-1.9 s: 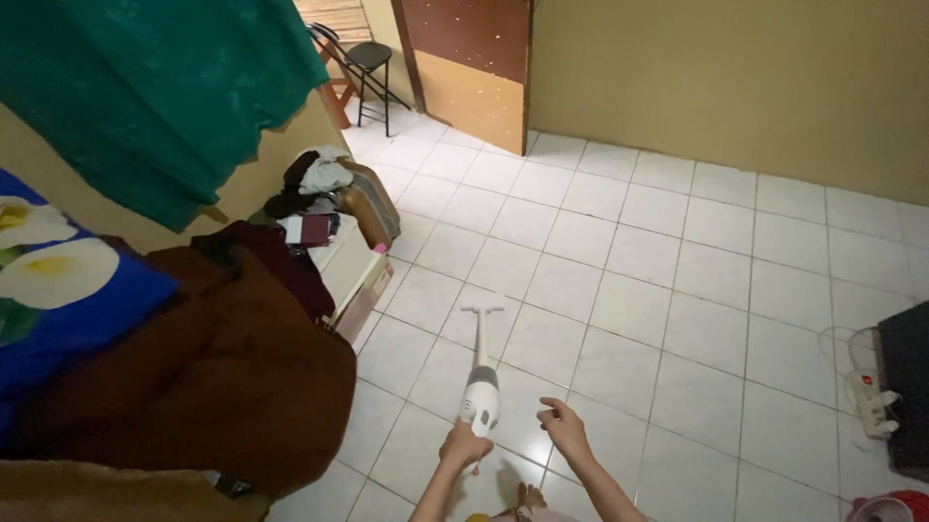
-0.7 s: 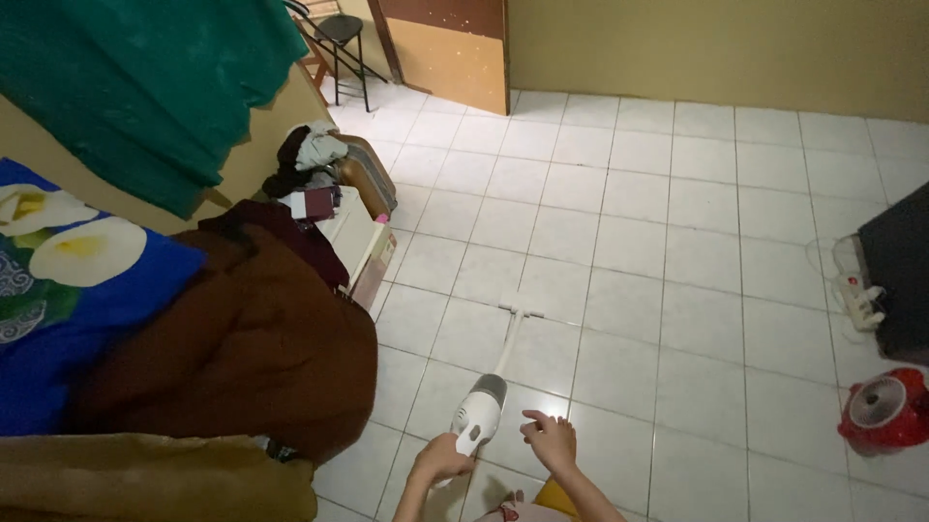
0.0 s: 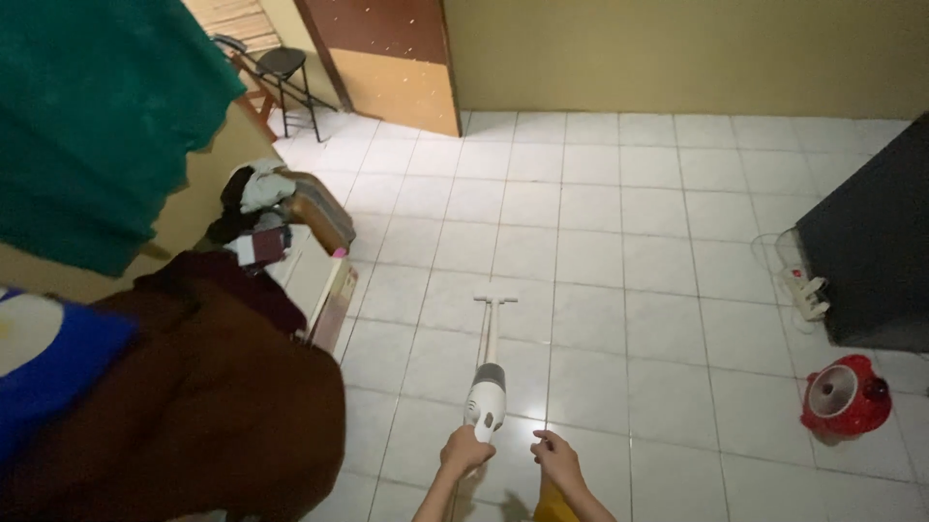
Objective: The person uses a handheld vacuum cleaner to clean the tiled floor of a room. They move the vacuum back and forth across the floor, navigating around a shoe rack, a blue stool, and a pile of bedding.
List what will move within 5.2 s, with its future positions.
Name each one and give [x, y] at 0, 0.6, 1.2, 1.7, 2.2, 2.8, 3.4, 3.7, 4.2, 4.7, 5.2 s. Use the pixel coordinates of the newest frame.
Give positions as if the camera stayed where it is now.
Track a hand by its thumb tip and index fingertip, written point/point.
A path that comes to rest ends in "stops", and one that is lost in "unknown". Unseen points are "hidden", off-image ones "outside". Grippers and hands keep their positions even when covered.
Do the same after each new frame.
white handheld stick vacuum cleaner: [489, 381] [534, 283] [552, 329] [557, 440] [549, 396] [567, 294] [579, 297] [604, 342] [653, 428] [676, 449] [653, 423]
left hand: [489, 453]/[480, 445] [547, 330]/[543, 325] [562, 398]/[563, 382] [461, 487]/[464, 471] [470, 471]/[475, 458] [536, 355]/[538, 349] [528, 385]/[530, 382] [554, 432]/[555, 428] [605, 520]/[603, 511] [616, 521]/[612, 509] outside
right hand: [537, 445]/[533, 434] [551, 310]/[549, 322] [558, 368]/[565, 369] [572, 496]/[589, 462] [557, 448]/[569, 417] [583, 329]/[589, 303] [601, 337]/[601, 304] [628, 388]/[626, 352] [700, 489]/[687, 434] outside/[706, 458] [697, 480]/[674, 426]

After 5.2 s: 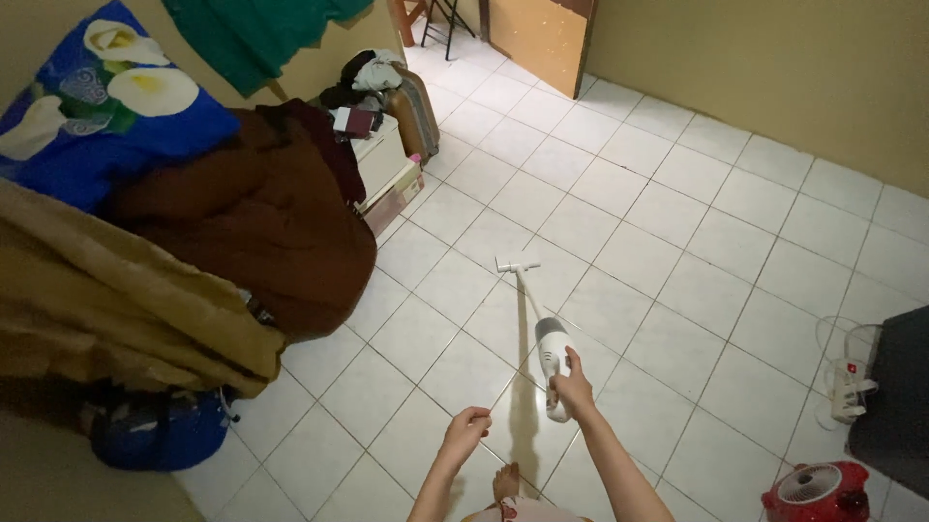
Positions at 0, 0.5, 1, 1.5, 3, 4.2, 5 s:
white handheld stick vacuum cleaner: [550, 335] [627, 426] outside outside outside outside outside
left hand: [487, 420]/[491, 415] [576, 474]/[575, 465] outside outside outside outside outside
right hand: [556, 385]/[569, 349] [650, 495]/[647, 441] outside outside outside outside outside

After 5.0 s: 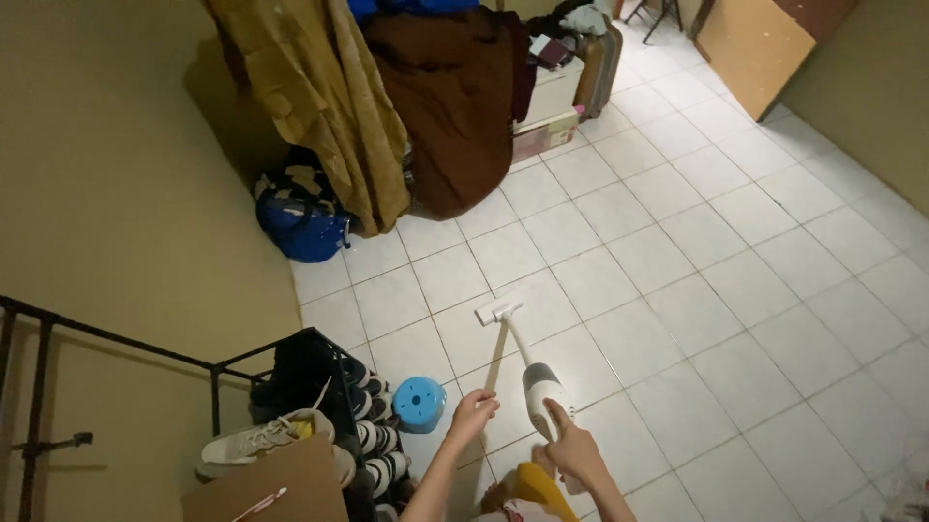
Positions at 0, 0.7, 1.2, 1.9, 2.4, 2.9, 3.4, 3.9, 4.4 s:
white handheld stick vacuum cleaner: [540, 383] [488, 238] [469, 213] [478, 322] [460, 369] [453, 359] [549, 430] outside outside
left hand: [495, 402]/[496, 393] [459, 299]/[458, 296] [449, 290]/[448, 289] [449, 377]/[438, 368] [449, 417]/[442, 404] [448, 436]/[440, 422] [532, 490]/[518, 471] outside outside
right hand: [543, 441]/[546, 399] [508, 273]/[494, 250] [486, 245]/[474, 225] [496, 370]/[488, 332] [483, 416]/[470, 376] [474, 392]/[465, 366] [565, 465]/[563, 442] outside outside

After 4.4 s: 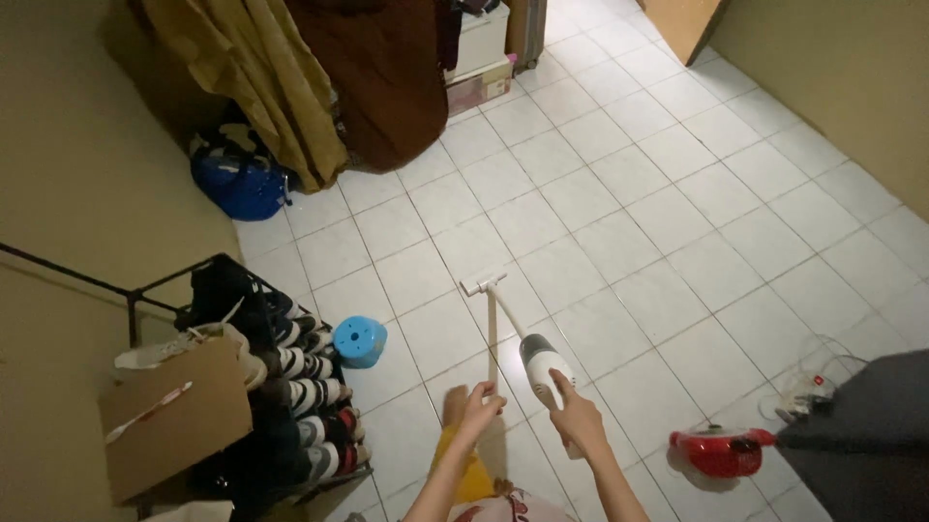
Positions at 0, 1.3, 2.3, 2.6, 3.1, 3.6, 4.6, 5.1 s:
white handheld stick vacuum cleaner: [539, 354] [504, 260] [575, 374] [558, 311] [537, 233] [531, 230] [572, 100] [551, 117]
left hand: [502, 399]/[494, 384] [480, 305]/[480, 299] [533, 406]/[531, 387] [507, 350]/[507, 339] [466, 277]/[469, 269] [489, 251]/[491, 246] [569, 116]/[563, 124] [538, 145]/[535, 147]
right hand: [565, 415]/[552, 371] [521, 310]/[513, 277] [566, 409]/[584, 393] [547, 342]/[566, 325] [525, 252]/[546, 245] [516, 248]/[541, 249] [571, 102]/[577, 118] [573, 135]/[582, 145]

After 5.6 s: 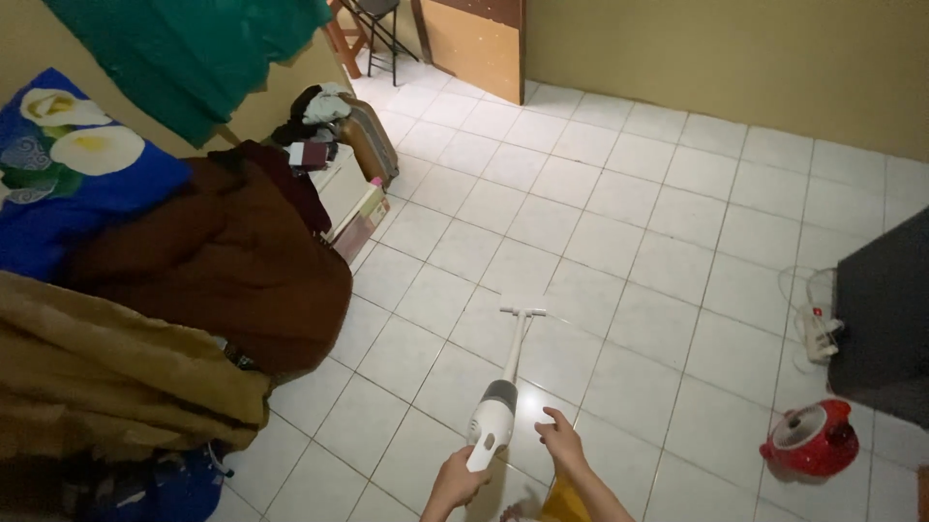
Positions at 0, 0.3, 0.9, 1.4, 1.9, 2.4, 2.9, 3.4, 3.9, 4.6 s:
white handheld stick vacuum cleaner: [498, 400] [491, 407] [542, 300] [572, 255] [565, 291] [511, 345] [518, 342] [588, 266] [606, 277] [609, 392]
left hand: [486, 475]/[485, 455] [483, 475]/[476, 473] [543, 348]/[533, 351] [575, 304]/[567, 300] [550, 346]/[548, 340] [476, 405]/[479, 396] [487, 400]/[489, 392] [570, 314]/[569, 311] [586, 327]/[585, 322] [573, 459]/[576, 444]
right hand: [540, 421]/[544, 410] [557, 435]/[561, 431] [603, 346]/[606, 339] [672, 314]/[675, 311] [644, 323]/[648, 319] [558, 375]/[561, 364] [549, 392]/[552, 383] [636, 339]/[640, 334] [665, 356]/[669, 351] [576, 415]/[582, 422]

